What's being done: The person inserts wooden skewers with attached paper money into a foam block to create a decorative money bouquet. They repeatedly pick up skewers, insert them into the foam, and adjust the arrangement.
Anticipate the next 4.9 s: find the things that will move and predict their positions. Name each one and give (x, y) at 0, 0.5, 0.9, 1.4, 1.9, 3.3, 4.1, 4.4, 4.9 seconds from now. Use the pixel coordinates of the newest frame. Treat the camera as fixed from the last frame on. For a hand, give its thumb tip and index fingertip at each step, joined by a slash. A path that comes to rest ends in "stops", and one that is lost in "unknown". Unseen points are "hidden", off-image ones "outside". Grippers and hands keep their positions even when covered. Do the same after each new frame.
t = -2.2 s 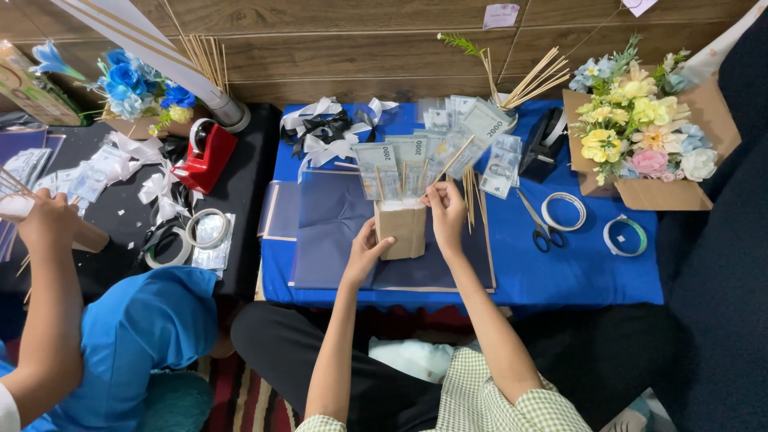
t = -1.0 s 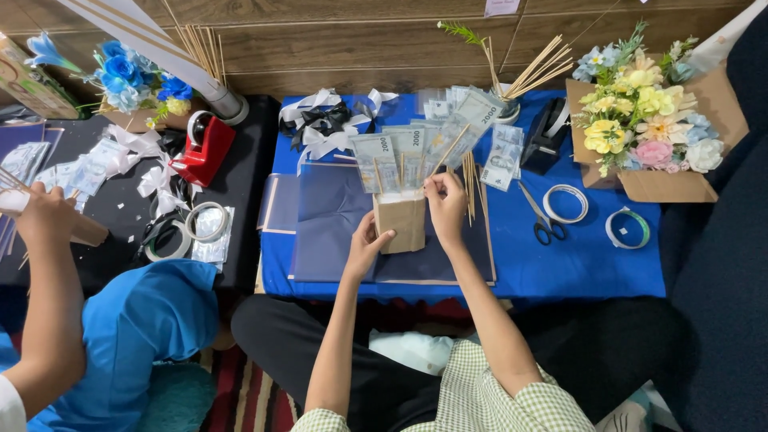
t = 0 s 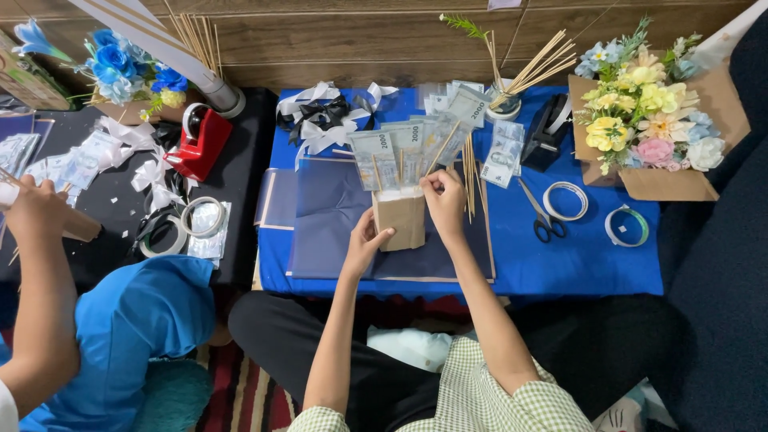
cardboard-wrapped foam block with banknotes: (400, 218) (399, 219) (401, 217) (398, 218) (398, 217) (388, 200) (406, 198) (394, 198) (396, 218)
wooden skewer with banknote: (455, 127) (450, 128) (453, 124) (449, 127) (443, 130) (429, 114) (419, 92) (400, 93) (436, 119)
left hand: (398, 229)/(384, 201) (397, 228)/(384, 201) (398, 227)/(385, 200) (397, 227)/(384, 202) (396, 228)/(382, 201) (388, 219)/(365, 196) (416, 231)/(413, 209) (399, 214)/(375, 195) (386, 220)/(378, 195)
right hand: (422, 180)/(427, 183) (420, 182)/(425, 181) (427, 171)/(429, 174) (423, 176)/(428, 180) (421, 176)/(423, 179) (413, 202)/(411, 194) (447, 192)/(419, 184) (436, 202)/(415, 192) (413, 179)/(417, 180)

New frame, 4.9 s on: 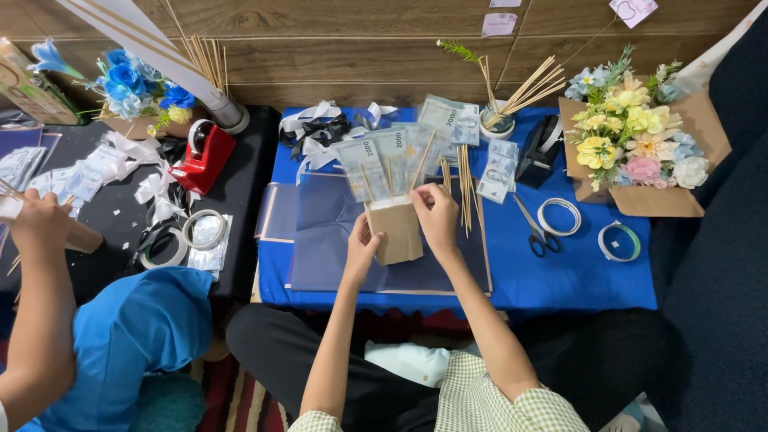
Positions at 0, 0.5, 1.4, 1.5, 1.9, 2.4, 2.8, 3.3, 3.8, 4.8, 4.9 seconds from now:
cardboard-wrapped foam block with banknotes: (395, 230) (390, 232) (377, 225) stops
wooden skewer with banknote: (433, 136) (435, 146) (413, 134) (415, 135) stops
wooden skewer with banknote: hidden hidden hidden hidden hidden hidden hidden hidden (463, 134) (464, 148) (478, 149)
left hand: (385, 232)/(377, 208) (381, 235)/(374, 208) (367, 228)/(359, 203) (369, 229)/(360, 202) stops
right hand: (411, 193)/(416, 194) (409, 196)/(413, 199) (445, 178)/(449, 182) (444, 179)/(448, 184) (447, 175)/(450, 181) (449, 167)/(450, 177) (448, 163)/(451, 173) (450, 161)/(449, 170) (449, 162)/(448, 170) (453, 198)/(452, 195) (460, 196)/(459, 192)

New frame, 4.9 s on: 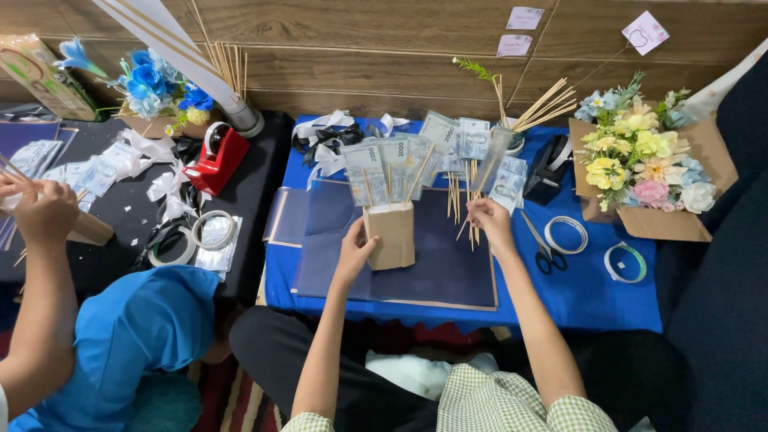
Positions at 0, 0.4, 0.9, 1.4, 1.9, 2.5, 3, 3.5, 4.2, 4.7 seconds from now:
wooden skewer with banknote: (433, 146) (447, 154) stops
wooden skewer with banknote: (488, 164) (478, 138) (434, 125) (425, 126) (423, 126) (423, 120) (423, 115) (422, 118) (423, 122) (424, 131)
right hand: (469, 209)/(468, 205) (445, 176)/(445, 175) (414, 179)/(416, 175) (412, 183)/(417, 183) (410, 184)/(416, 185) (413, 179)/(418, 181) (414, 175)/(419, 177) (412, 178)/(417, 180) (413, 181)/(419, 184) (414, 188)/(418, 193)

